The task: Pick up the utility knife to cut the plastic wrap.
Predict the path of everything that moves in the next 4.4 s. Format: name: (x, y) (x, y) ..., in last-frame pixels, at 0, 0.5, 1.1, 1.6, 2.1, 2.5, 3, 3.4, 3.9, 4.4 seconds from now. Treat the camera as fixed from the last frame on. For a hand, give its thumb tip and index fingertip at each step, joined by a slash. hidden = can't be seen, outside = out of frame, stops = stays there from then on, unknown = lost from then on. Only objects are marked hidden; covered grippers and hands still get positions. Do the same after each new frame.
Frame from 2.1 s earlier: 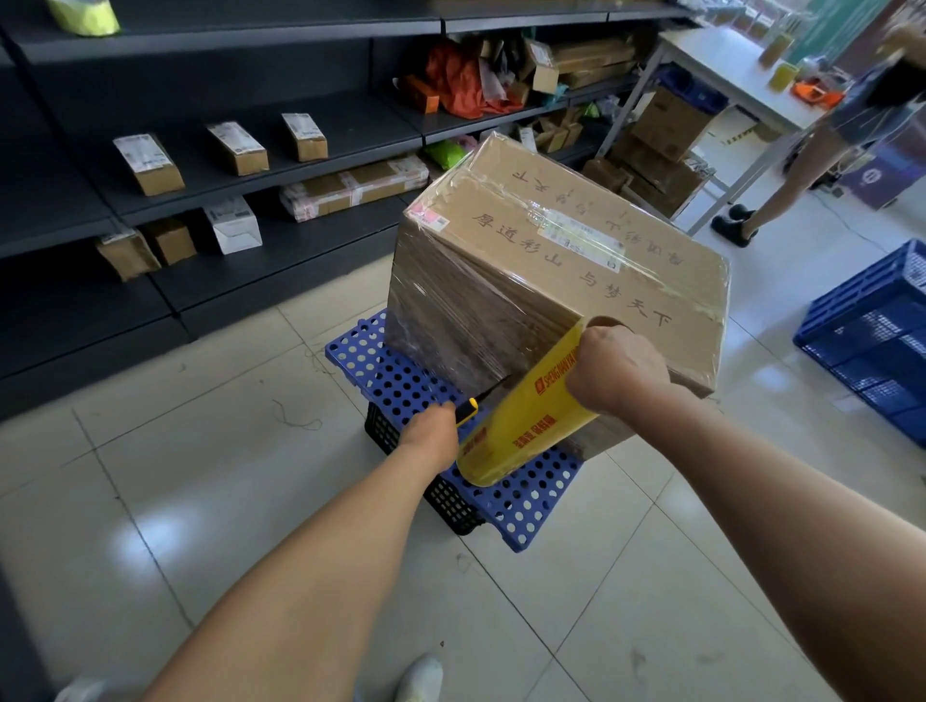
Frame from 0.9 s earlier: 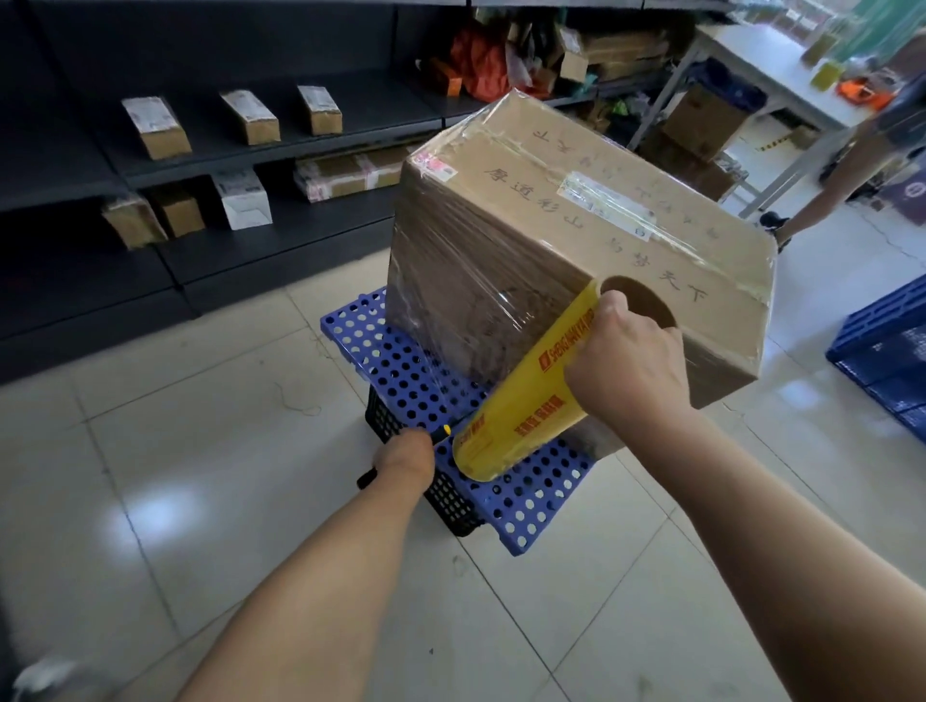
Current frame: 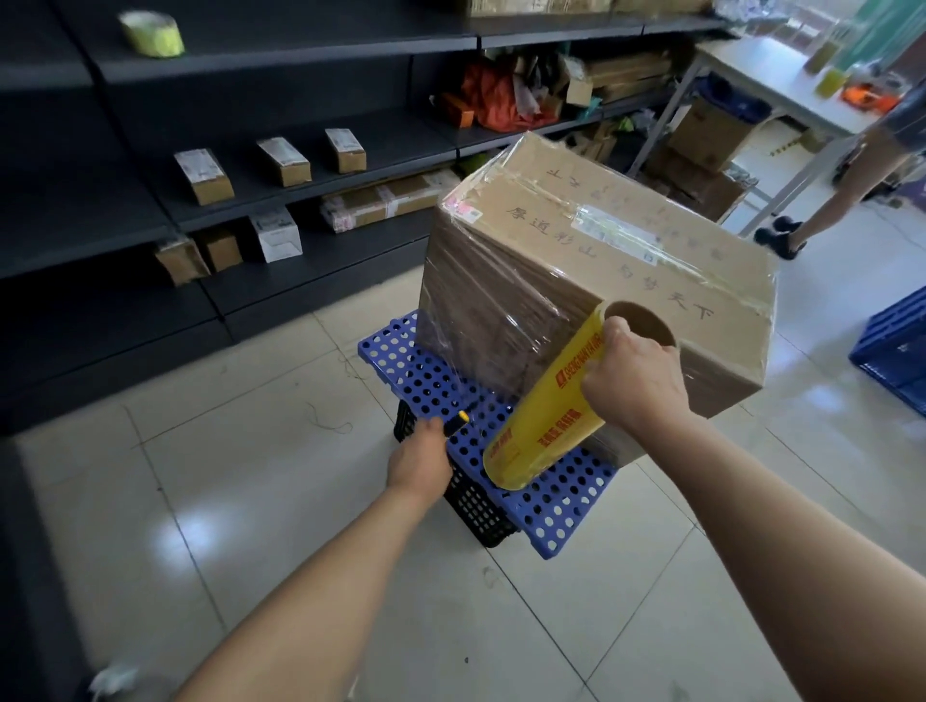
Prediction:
yellow and black utility knife: (453, 424) (513, 387) (533, 361) (519, 381) (531, 371) (571, 340) (602, 250) (580, 242) (594, 275) (611, 260)
yellow roll of plastic wrap: (564, 404) (567, 406) (569, 407) (572, 409) (578, 408) (602, 422) (654, 338) (679, 339) (651, 421) (610, 403)
left hand: (433, 448)/(439, 433) (489, 405)/(494, 386) (514, 369)/(516, 362) (511, 391)/(514, 383) (502, 377)/(507, 371) (567, 355)/(562, 346) (600, 262)/(593, 255) (572, 253)/(568, 240) (599, 284)/(586, 274) (622, 260)/(611, 254)
right hand: (599, 357)/(599, 346) (616, 356)/(606, 350) (619, 359)/(612, 353) (633, 366)/(626, 356) (650, 361)/(641, 348) (700, 382)/(698, 378) (845, 201)/(820, 206) (836, 156)/(832, 164) (724, 339)/(719, 349) (662, 333)/(668, 335)

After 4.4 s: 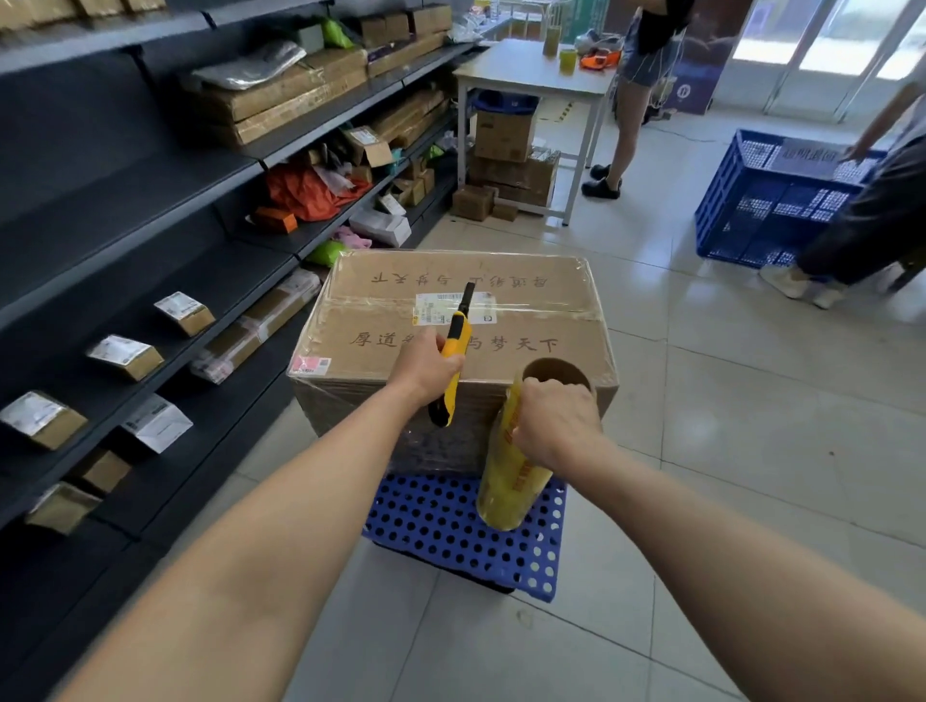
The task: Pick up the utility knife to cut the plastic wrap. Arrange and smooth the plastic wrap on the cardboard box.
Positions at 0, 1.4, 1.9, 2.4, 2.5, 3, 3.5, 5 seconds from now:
clear plastic wrap sheet: (427, 441) (427, 441) (427, 441) (365, 448) (366, 440) (374, 442) (371, 436) (369, 450)
left hand: (461, 352)/(450, 350) (419, 334)/(416, 325) (322, 413)/(327, 411) (347, 448)/(346, 443) (349, 439)/(351, 431) (361, 414)/(365, 413) (365, 412)/(377, 401) (389, 460)/(404, 450)
right hand: (514, 413)/(521, 410) (486, 426)/(500, 397) (383, 429)/(390, 415) (382, 457)/(390, 453) (380, 453)/(390, 446) (393, 428)/(394, 419) (397, 435)/(399, 423) (393, 509)/(384, 507)

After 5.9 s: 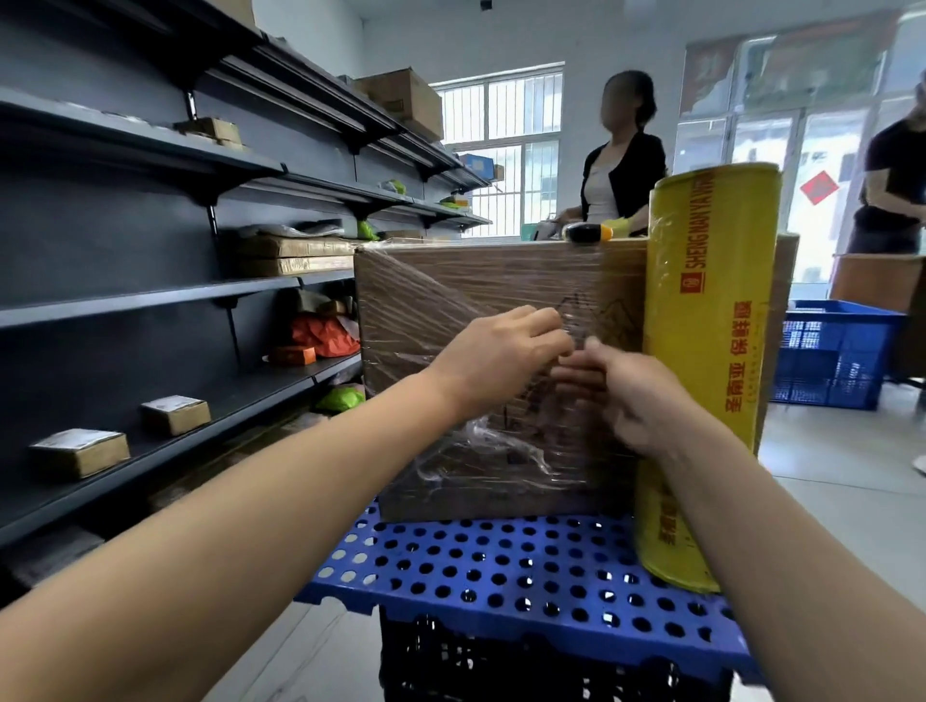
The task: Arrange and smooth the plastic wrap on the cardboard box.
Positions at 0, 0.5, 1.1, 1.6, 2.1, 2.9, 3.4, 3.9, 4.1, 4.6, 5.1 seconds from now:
clear plastic wrap sheet: (477, 405) (486, 389) (468, 343) (461, 351) (466, 365) (471, 371) (461, 366) stops
left hand: (538, 351)/(554, 353) (548, 351)/(560, 354) (509, 398)/(483, 378) (474, 404)/(482, 394) (495, 447)/(509, 443) (495, 423)/(518, 408) (467, 449)/(462, 439) (460, 473)/(455, 485) (459, 487)/(463, 479) (488, 426)/(491, 430) (585, 533)/(584, 532)
right hand: (577, 344)/(548, 371) (525, 328)/(519, 327) (557, 259)/(554, 250) (549, 253)/(558, 254) (545, 264)/(550, 270) (542, 335)/(514, 326) (488, 450)/(489, 450) (478, 445)/(484, 450) (493, 451)/(486, 458) (489, 456)/(485, 473) (508, 448)/(506, 451)

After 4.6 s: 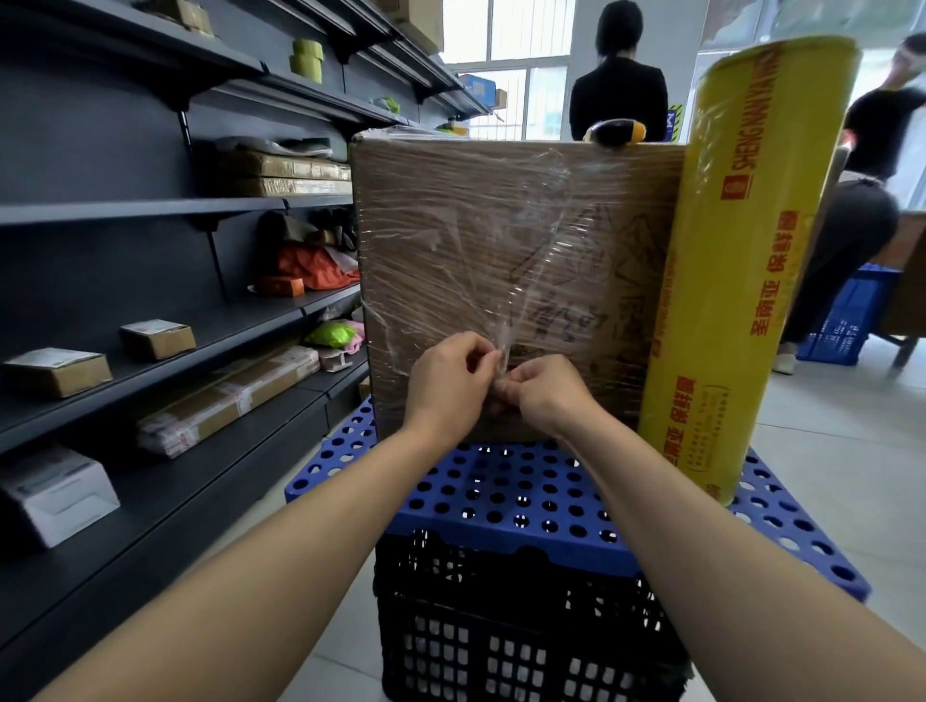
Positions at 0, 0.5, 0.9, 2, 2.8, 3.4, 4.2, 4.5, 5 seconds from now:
left hand: (493, 347)/(495, 352) (588, 456)/(586, 456) (490, 399)/(476, 377) (458, 420)/(479, 390) (476, 428)/(481, 432) (466, 445)/(485, 426) (507, 427)/(549, 386) (497, 443)/(537, 420) (428, 423)/(456, 413)
right hand: (493, 379)/(487, 396) (513, 370)/(511, 374) (502, 375)/(505, 372) (520, 369)/(518, 372) (527, 396)/(519, 390) (556, 399)/(544, 391) (566, 418)/(574, 408) (547, 408)/(538, 403) (544, 414)/(539, 416)

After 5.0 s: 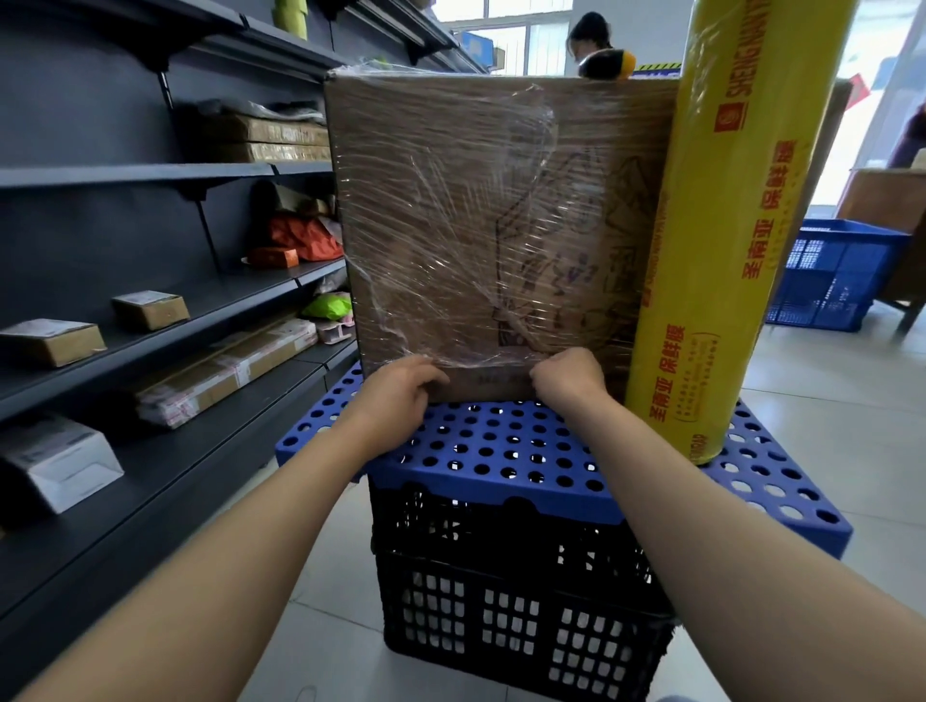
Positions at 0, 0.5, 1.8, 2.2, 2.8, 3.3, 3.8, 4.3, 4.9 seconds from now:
left hand: (417, 380)/(446, 371) (403, 349)/(424, 351) (474, 232)/(493, 166) (439, 264)/(463, 225) (412, 343)/(415, 338) (393, 354)/(397, 356) (375, 282)/(380, 288) (445, 363)/(465, 363) (470, 268)/(462, 152)
right hand: (534, 370)/(530, 372) (497, 321)/(481, 312) (502, 266)/(540, 193) (515, 322)/(499, 276) (523, 360)/(500, 362) (525, 363)/(504, 371) (512, 314)/(487, 307) (530, 355)/(508, 363) (484, 273)/(528, 161)

